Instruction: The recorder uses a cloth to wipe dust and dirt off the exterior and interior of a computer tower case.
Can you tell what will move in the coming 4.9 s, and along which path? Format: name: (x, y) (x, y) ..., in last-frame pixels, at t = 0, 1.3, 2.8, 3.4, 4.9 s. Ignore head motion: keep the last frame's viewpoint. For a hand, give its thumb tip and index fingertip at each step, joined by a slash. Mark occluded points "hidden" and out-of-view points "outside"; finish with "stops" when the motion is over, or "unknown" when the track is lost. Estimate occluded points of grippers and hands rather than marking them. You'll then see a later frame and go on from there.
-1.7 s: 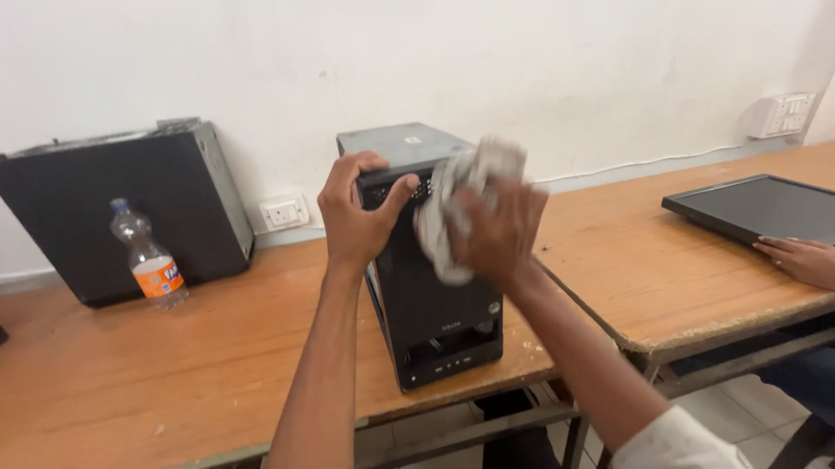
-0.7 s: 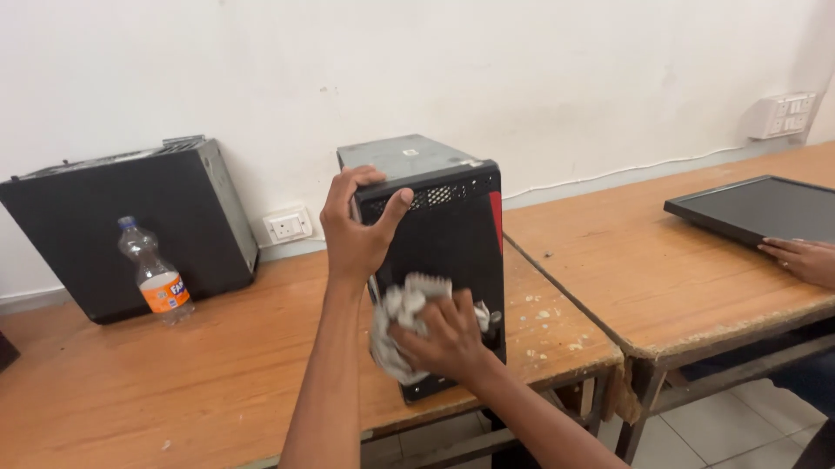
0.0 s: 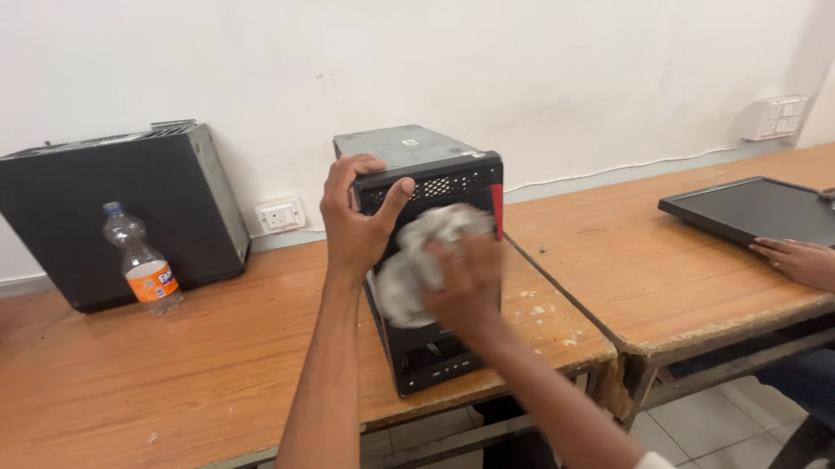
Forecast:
black computer tower case with red accent: (423, 250) (426, 248) (426, 250) (439, 253) (368, 315)
off-white cleaning cloth: (424, 261) (400, 309) (496, 314) (501, 314) (398, 319)
left hand: (412, 182)/(382, 173) (408, 181)/(383, 172) (418, 177)/(386, 169) (407, 171)/(383, 169) (250, 401)/(247, 388)
right hand: (409, 262)/(432, 242) (390, 362)/(393, 327) (479, 304)/(484, 289) (478, 299)/(497, 283) (402, 346)/(385, 294)

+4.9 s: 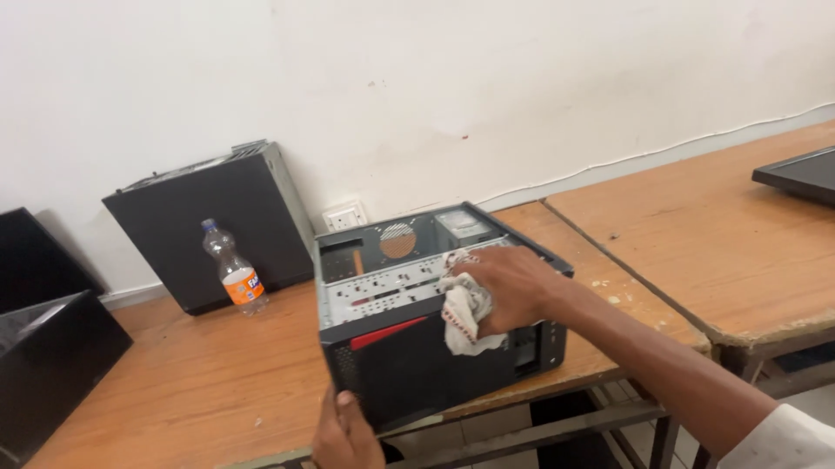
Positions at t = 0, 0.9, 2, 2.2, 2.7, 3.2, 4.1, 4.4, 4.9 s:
black computer tower case with red accent: (437, 310) (460, 286) (459, 287) (454, 289) (462, 289) stops
off-white cleaning cloth: (466, 313) (448, 291) (480, 277) (523, 260) (428, 298) (517, 319) (504, 297) (490, 331) (514, 316)
left hand: (338, 388)/(334, 376) (424, 285)/(411, 293) (414, 283)/(406, 295) (413, 283)/(405, 296) (431, 293)/(410, 289) (429, 282)/(415, 303) (450, 294)/(411, 303) (451, 297)/(411, 303) (458, 306)/(412, 306)
right hand: (472, 339)/(452, 290) (442, 326)/(457, 269) (472, 298)/(481, 256) (512, 269)/(517, 255) (416, 342)/(417, 296) (510, 338)/(516, 333) (496, 305)/(490, 284) (491, 337)/(479, 323) (518, 323)/(507, 303)

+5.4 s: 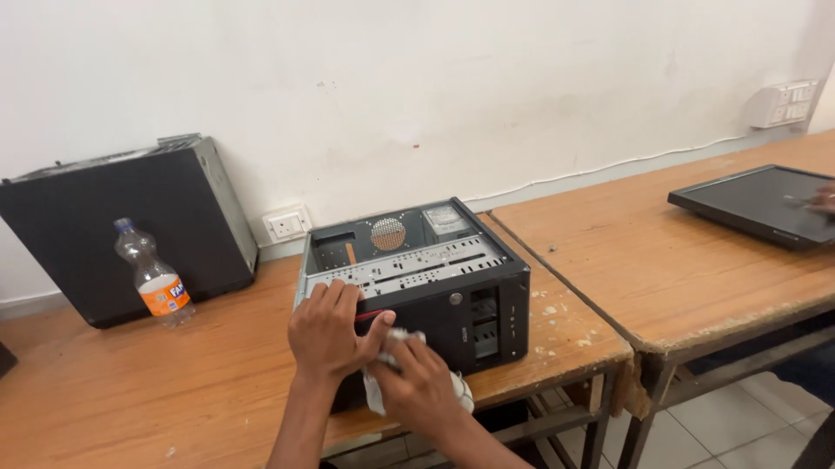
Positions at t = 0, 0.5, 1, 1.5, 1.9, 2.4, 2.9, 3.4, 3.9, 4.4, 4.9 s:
black computer tower case with red accent: (408, 297) (408, 301) (407, 301) (410, 300) (407, 302) (406, 309) (403, 303) (398, 301) (376, 303) (393, 297) (430, 303)
off-white cleaning cloth: (404, 369) (496, 367) (527, 342) (526, 373) (520, 324) (568, 332) (534, 332) (434, 386) (469, 337) (473, 313) (374, 347)
left hand: (395, 310)/(356, 309) (400, 307)/(353, 317) (401, 309)/(353, 318) (401, 310)/(353, 315) (396, 309)/(350, 318) (393, 309)/(348, 314) (395, 307)/(351, 309) (316, 300)/(308, 262) (418, 327)/(401, 312) (421, 315)/(391, 311) (342, 304)/(339, 311)
right hand: (380, 368)/(372, 354) (500, 361)/(491, 342) (523, 305)/(514, 295) (529, 350)/(516, 337) (510, 279)/(514, 270) (606, 270)/(599, 264) (461, 310)/(487, 276) (379, 329)/(404, 306) (438, 267)/(446, 275) (434, 253)/(449, 258) (341, 332)/(357, 302)

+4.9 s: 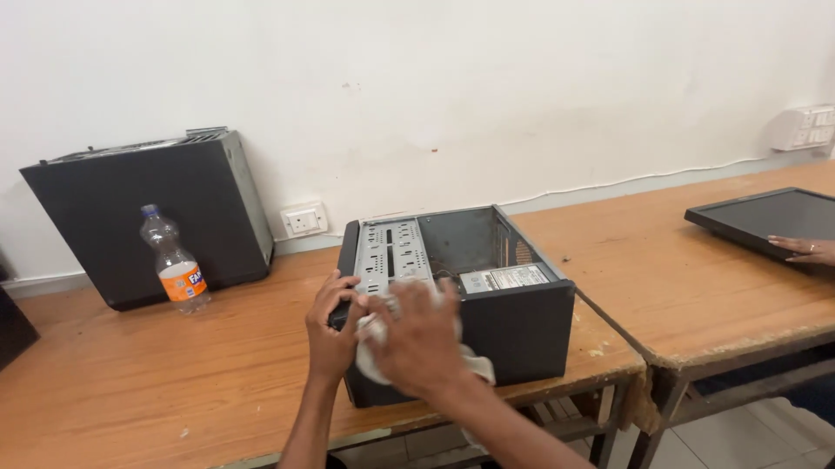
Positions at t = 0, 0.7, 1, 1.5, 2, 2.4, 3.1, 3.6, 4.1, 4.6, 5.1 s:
off-white cleaning cloth: (398, 341) (537, 344) (554, 336) (393, 344) (479, 382) (473, 374) (508, 379) (451, 364) (422, 374) (511, 366) (426, 369)
left hand: (365, 297)/(362, 304) (348, 301)/(347, 306) (352, 301)/(351, 307) (349, 301)/(348, 303) (350, 299)/(350, 306) (352, 301)/(351, 307) (361, 299)/(354, 311) (356, 301)/(356, 306) stops
right hand: (367, 324)/(382, 296) (512, 275)/(524, 283) (513, 274)/(524, 279) (376, 327)/(377, 301) (492, 393)/(477, 352) (450, 328)/(465, 277) (493, 310)/(499, 279) (442, 314)/(449, 294) (417, 327)/(412, 299) (492, 294)/(514, 283) (402, 304)/(423, 294)

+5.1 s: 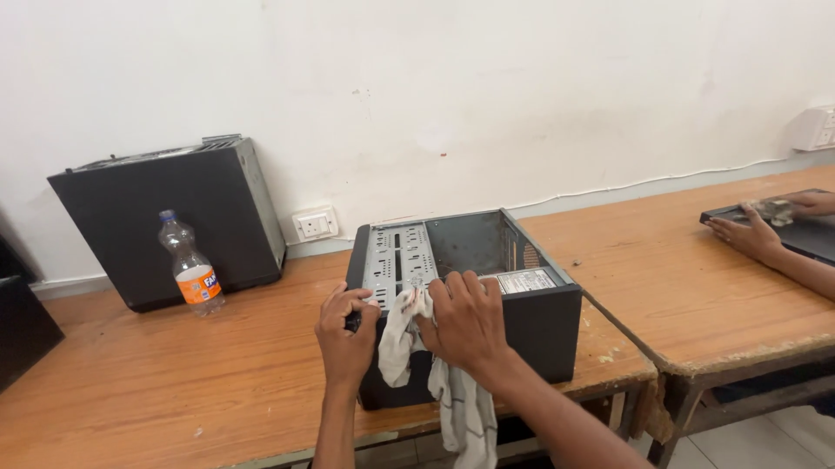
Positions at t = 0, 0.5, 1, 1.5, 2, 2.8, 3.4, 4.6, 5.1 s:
black computer tower case with red accent: (462, 306) (468, 309) (463, 310) (462, 313) (452, 293) (442, 280) (449, 275) stops
off-white cleaning cloth: (441, 371) (447, 353) (527, 322) (529, 318) (536, 328) (528, 374) (531, 305) (422, 348) (418, 413)
left hand: (372, 306)/(368, 311) (375, 306)/(370, 314) (382, 297)/(358, 301) (390, 291)/(357, 298) (385, 305)/(346, 317) (387, 368)/(325, 360) (372, 377)/(331, 355) (374, 397)/(338, 355) (380, 402)/(337, 351)
right hand: (417, 306)/(438, 296) (423, 282)/(444, 279) (497, 266)/(525, 246) (518, 267)/(541, 253) (540, 272)/(558, 264) (552, 319)/(571, 284) (495, 251)/(514, 221) (407, 306)/(369, 301) (398, 401)/(380, 381)

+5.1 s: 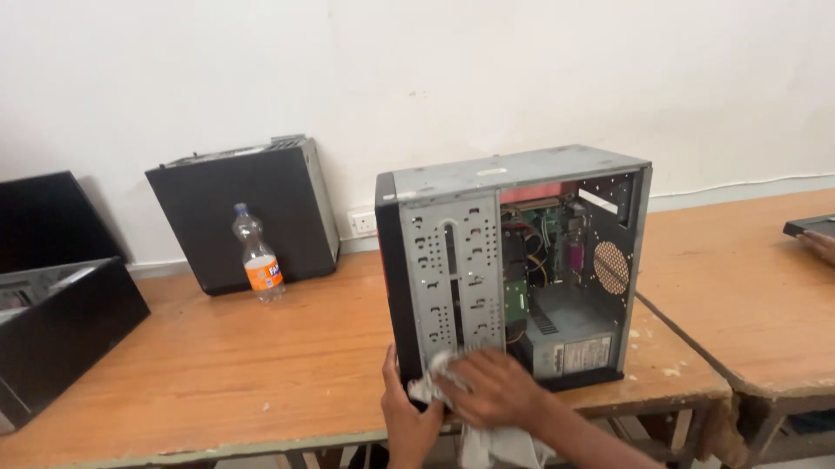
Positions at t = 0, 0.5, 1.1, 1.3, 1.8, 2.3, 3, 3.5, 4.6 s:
off-white cleaning cloth: (472, 406) (467, 308) (463, 398) (473, 315) (455, 398) (460, 309) (465, 412) (567, 360) (568, 400)
right hand: (452, 393)/(436, 372) (449, 267)/(429, 246) (469, 383)/(444, 363) (448, 251)/(438, 227) (460, 386)/(441, 364) (434, 251)/(423, 229) (486, 447)/(459, 414) (600, 340)/(579, 320) (556, 341)/(561, 320)

